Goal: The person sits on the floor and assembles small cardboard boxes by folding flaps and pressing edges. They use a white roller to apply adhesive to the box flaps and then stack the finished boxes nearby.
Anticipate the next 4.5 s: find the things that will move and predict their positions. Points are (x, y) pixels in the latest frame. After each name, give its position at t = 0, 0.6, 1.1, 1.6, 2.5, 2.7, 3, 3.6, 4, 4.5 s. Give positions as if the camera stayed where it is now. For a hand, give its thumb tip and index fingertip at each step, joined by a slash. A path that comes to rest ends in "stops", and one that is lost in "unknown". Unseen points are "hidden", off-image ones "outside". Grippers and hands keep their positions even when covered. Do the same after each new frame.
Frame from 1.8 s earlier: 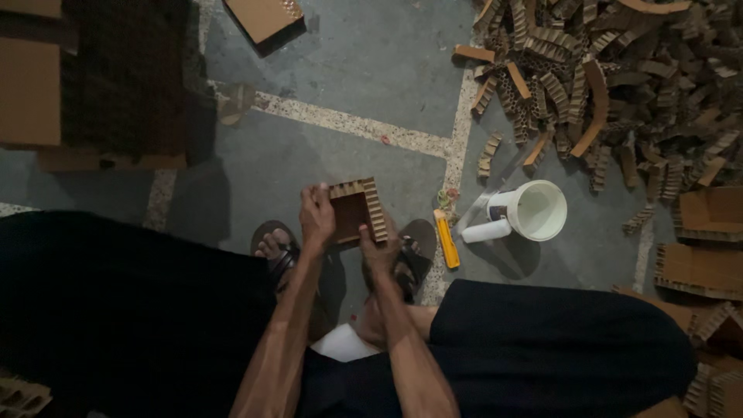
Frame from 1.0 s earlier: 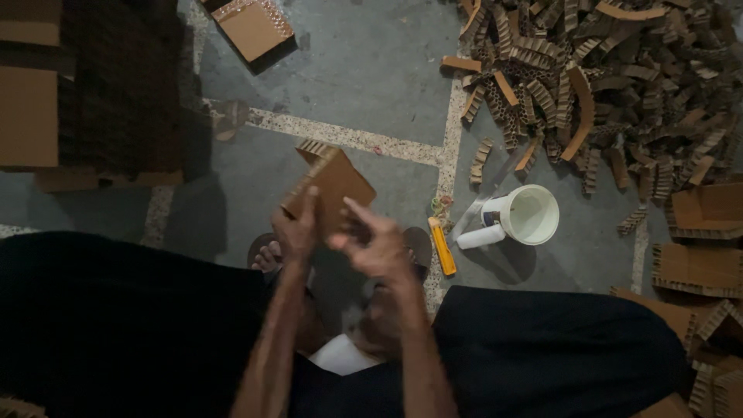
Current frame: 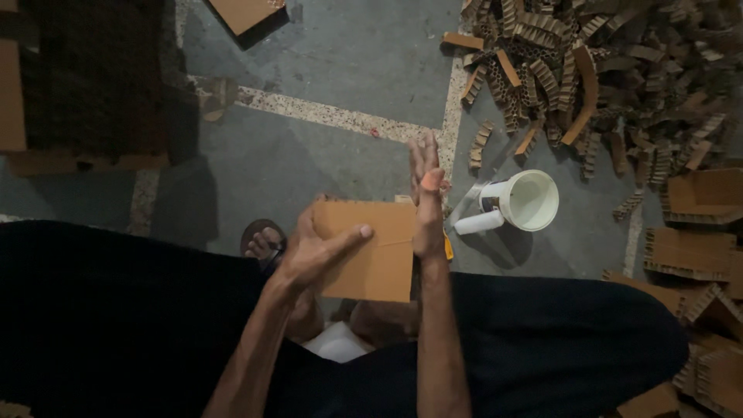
folded honeycomb cardboard corner piece: (365, 250) (364, 250) (351, 232) (367, 248) (370, 234) (370, 234) (363, 246) (357, 233) (361, 218) (348, 181)
left hand: (368, 229)/(351, 214) (365, 229)/(349, 211) (346, 210)/(338, 196) (364, 228)/(357, 212) (326, 209)/(332, 191) (332, 208)/(342, 195) (345, 217)/(350, 204) (332, 207)/(334, 188) (312, 202)/(321, 183) (294, 184)/(315, 172)
right hand: (440, 172)/(430, 132) (451, 162)/(440, 125) (436, 202)/(435, 158) (449, 189)/(451, 143) (516, 211)/(498, 148) (434, 211)/(448, 152) (415, 174)/(442, 123) (412, 202)/(429, 155) (428, 186)/(462, 168) (399, 234)/(434, 187)

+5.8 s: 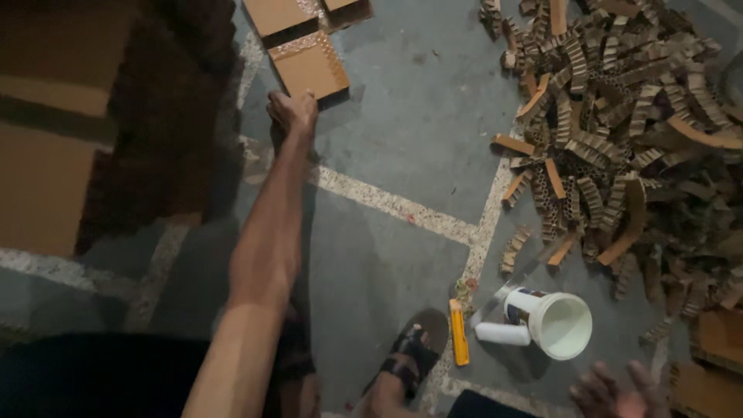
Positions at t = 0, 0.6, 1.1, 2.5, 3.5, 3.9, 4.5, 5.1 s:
three-panel honeycomb cardboard corner piece: (302, 37) (316, 50) (417, 255) (372, 263) (377, 280) (378, 281) (384, 278) (375, 267)
left hand: (309, 91)/(281, 96) (331, 119)/(328, 125) (411, 326)/(396, 326) (367, 233)/(368, 219) (375, 266)/(395, 241) (388, 274)/(393, 245) (392, 264)/(391, 245) (384, 243)/(396, 233)
right hand: (638, 376)/(618, 365) (519, 343)/(520, 320) (430, 291)/(433, 284) (388, 288)/(417, 271) (389, 283)/(409, 273) (380, 303)/(390, 277) (406, 218)/(408, 215) (403, 219)/(401, 213)

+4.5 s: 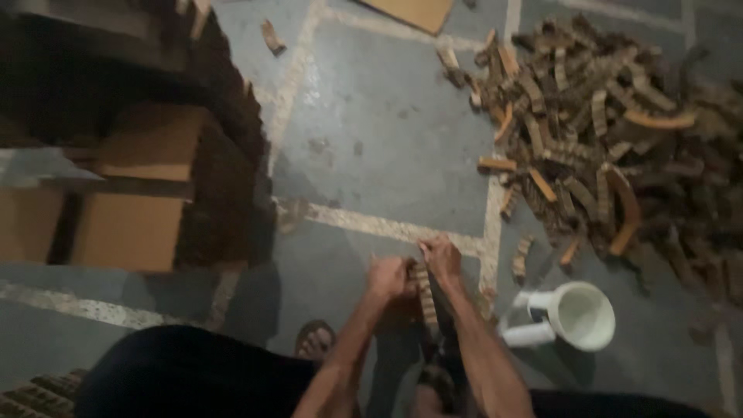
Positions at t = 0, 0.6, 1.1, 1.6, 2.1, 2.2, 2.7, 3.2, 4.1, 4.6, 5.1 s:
thin rubber band: hidden hidden hidden hidden hidden hidden hidden (445, 280) (394, 292) stops
left hand: (414, 282)/(411, 267) (405, 267)/(415, 258) (411, 279)/(410, 262) (403, 270)/(410, 262) (416, 286)/(412, 263) (417, 287)/(411, 264) (414, 277)/(411, 260) (444, 275)/(445, 268) (358, 273)/(357, 236) (366, 283)/(364, 242) (366, 284)/(370, 267)
right hand: (420, 243)/(422, 241) (417, 243)/(414, 239) (415, 243)/(415, 241) (415, 239)/(416, 235) (416, 244)/(416, 242) (423, 239)/(420, 236) (456, 261)/(453, 258) (450, 279)/(445, 273) (427, 295)/(442, 261) (420, 303)/(437, 256) (416, 305)/(425, 272)

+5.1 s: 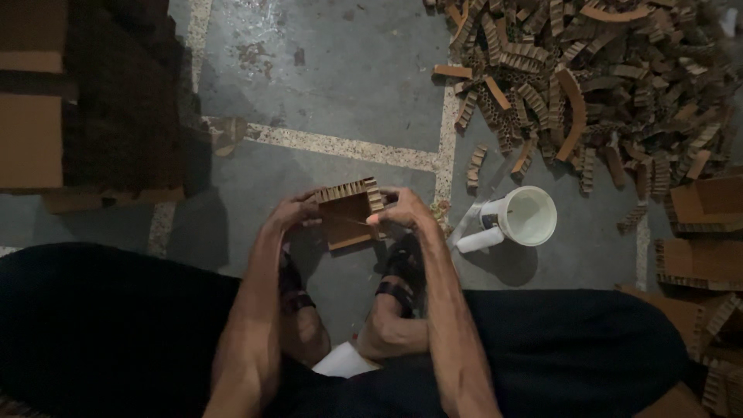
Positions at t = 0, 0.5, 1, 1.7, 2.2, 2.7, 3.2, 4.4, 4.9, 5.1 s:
three-panel honeycomb cardboard corner piece: (351, 214) (357, 219) (360, 217) (342, 192) (339, 193) (355, 261) (355, 264) (366, 289) stops
thin rubber band: (348, 218) hidden hidden hidden hidden (361, 259) (361, 262) (380, 284) stops
left hand: (319, 207)/(323, 189) (374, 211)/(342, 164) (379, 205)/(343, 161) (389, 224)/(358, 192) (311, 187)/(310, 180) (321, 218)/(332, 220) (328, 224)/(335, 231) (355, 249)/(350, 255) stops
right hand: (373, 222)/(381, 191) (373, 227)/(377, 201) (366, 242)/(377, 232) (356, 224)/(374, 224) (430, 200)/(421, 183) (410, 208)/(419, 169) (414, 219)/(421, 176) (434, 205)/(443, 171) stops

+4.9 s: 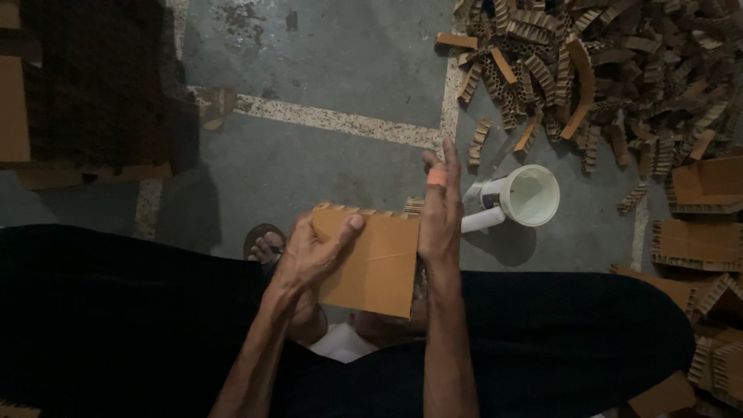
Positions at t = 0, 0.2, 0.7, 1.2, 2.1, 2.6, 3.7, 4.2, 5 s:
three-panel honeycomb cardboard corner piece: (367, 259) (367, 258) (362, 255) (361, 256) (356, 242) (347, 239) stops
thin rubber band: (383, 254) (383, 254) (377, 253) (376, 253) (363, 234) (358, 233) stops
left hand: (359, 218)/(353, 224) (359, 218)/(351, 225) (353, 215)/(348, 223) (354, 213)/(349, 221) (334, 195)/(333, 203) (330, 192)/(334, 205) stops
right hand: (442, 172)/(448, 139) (443, 171)/(450, 139) (438, 173)/(447, 140) (437, 175)/(444, 141) (527, 246)/(479, 151) (491, 252)/(453, 155) (484, 246)/(441, 158) (480, 246)/(438, 158) (478, 239)/(436, 157)

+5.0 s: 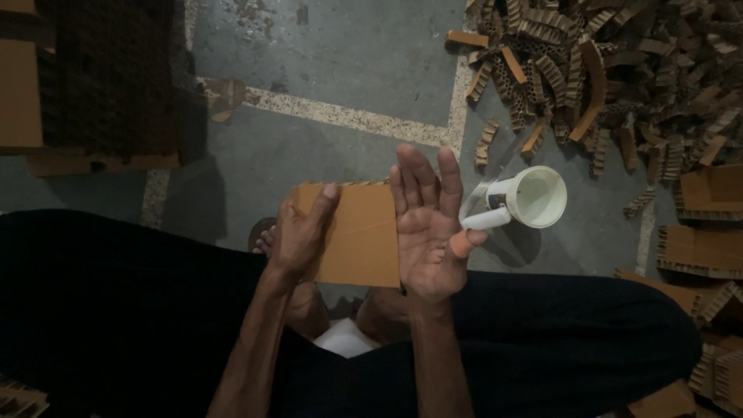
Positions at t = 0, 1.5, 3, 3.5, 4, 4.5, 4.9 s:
three-panel honeycomb cardboard corner piece: (349, 233) (366, 246) (358, 220) (373, 221) (385, 229) (368, 237) (372, 242)
thin rubber band: (360, 228) (375, 242) hidden hidden hidden hidden hidden
left hand: (332, 188)/(341, 203) (356, 199)/(350, 216) (331, 175)/(339, 184) (318, 173)/(349, 188) (324, 176)/(356, 188) (337, 187)/(334, 177) (355, 193)/(361, 201)
right hand: (485, 237)/(444, 153) (517, 186)/(476, 106) (485, 230)/(453, 146) (585, 226)/(552, 149) (483, 206)/(484, 149) (431, 190)/(442, 147) (444, 189)/(454, 150)

